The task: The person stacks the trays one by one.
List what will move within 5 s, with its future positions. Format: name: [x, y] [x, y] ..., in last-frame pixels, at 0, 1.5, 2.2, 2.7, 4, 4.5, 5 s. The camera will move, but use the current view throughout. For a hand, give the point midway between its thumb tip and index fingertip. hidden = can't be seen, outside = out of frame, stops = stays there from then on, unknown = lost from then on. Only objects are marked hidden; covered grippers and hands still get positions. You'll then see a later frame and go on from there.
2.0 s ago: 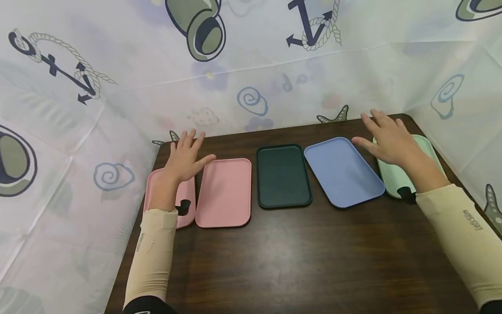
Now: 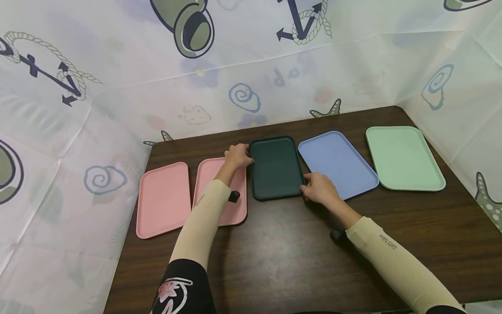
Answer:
dark green tray: [277, 168] [275, 161] [270, 158] stops
blue tray: [337, 165] [337, 165] [337, 165] [337, 165] [336, 167] [327, 169] [291, 191]
left hand: [246, 154] [244, 147] [253, 156] [320, 207] [313, 194] [295, 192] [258, 215]
right hand: [296, 181] [293, 173] [323, 168] [350, 152] [354, 160] [345, 167] [312, 188]

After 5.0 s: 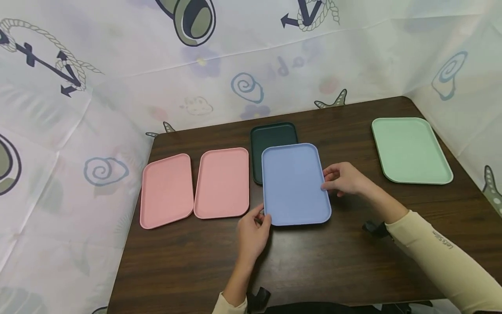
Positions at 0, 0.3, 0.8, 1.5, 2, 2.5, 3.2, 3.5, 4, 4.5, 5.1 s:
blue tray: [295, 184] [285, 191] [282, 187] [281, 177] [281, 170] [281, 162] [280, 155] stops
left hand: [261, 208] [250, 218] [247, 211] [247, 199] [247, 190] [247, 182] [248, 176] [247, 174] stops
right hand: [316, 181] [304, 188] [301, 183] [299, 174] [299, 167] [298, 159] [296, 151] stops

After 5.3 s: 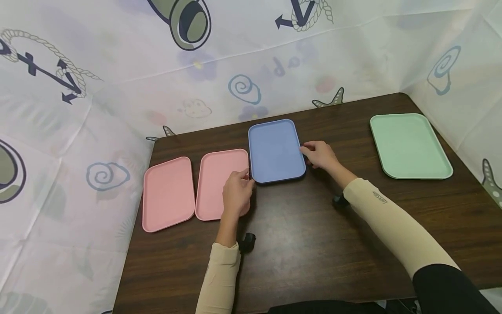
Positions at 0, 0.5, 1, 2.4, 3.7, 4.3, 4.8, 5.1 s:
pink tray: [223, 184] [223, 184] [223, 184] [223, 182] [284, 190] [282, 193] [282, 186] [281, 182]
left hand: [243, 174] [196, 176] [194, 172] [190, 179] [248, 182] [248, 189] [248, 179] [247, 177]
right hand: [296, 146] [283, 153] [246, 193] [243, 192] [309, 206] [308, 208] [306, 202] [304, 197]

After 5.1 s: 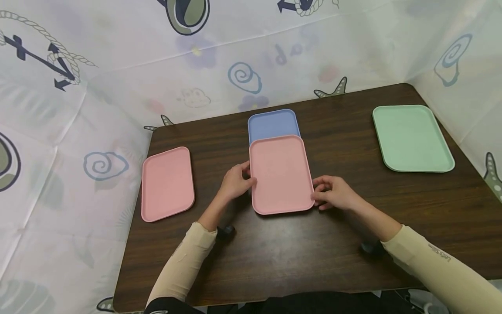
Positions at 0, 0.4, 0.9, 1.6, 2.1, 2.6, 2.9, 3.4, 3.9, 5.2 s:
pink tray: [281, 174] [280, 168] [280, 157] [278, 148] [278, 143] [280, 140] [281, 140] [282, 140] [284, 140] [286, 136]
left hand: [247, 169] [246, 163] [245, 156] [243, 145] [243, 142] [245, 140] [245, 140] [245, 140] [246, 146] [345, 174]
right hand: [304, 190] [302, 182] [299, 172] [296, 160] [297, 153] stops

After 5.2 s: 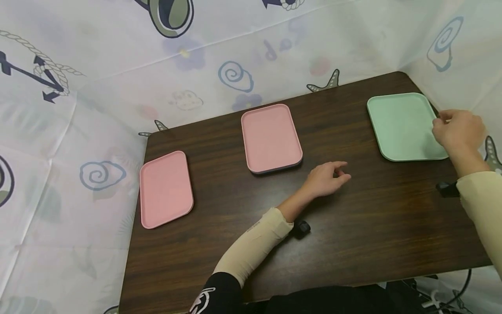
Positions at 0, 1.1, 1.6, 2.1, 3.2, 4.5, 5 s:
mint green tray: [407, 126] [406, 128] [403, 131] [392, 138] [292, 181] [280, 179] [276, 170]
left hand: [341, 168] [375, 158] [366, 157] [351, 165] [256, 220] [249, 208] [246, 197]

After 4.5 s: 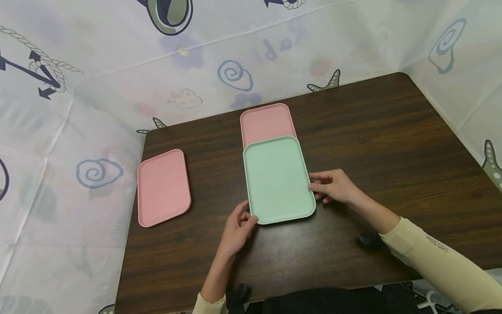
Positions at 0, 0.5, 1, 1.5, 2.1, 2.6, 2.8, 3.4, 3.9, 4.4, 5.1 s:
mint green tray: [278, 180] [275, 171] [273, 162] [272, 155] [272, 147] [271, 142] [271, 140] stops
left hand: [248, 208] [244, 197] [242, 187] [241, 179] [241, 170] [240, 164] [240, 162] [239, 159] [240, 158] [240, 158] [240, 164]
right hand: [302, 181] [298, 175] [296, 171] [294, 163] [293, 154] [292, 148] [292, 147] stops

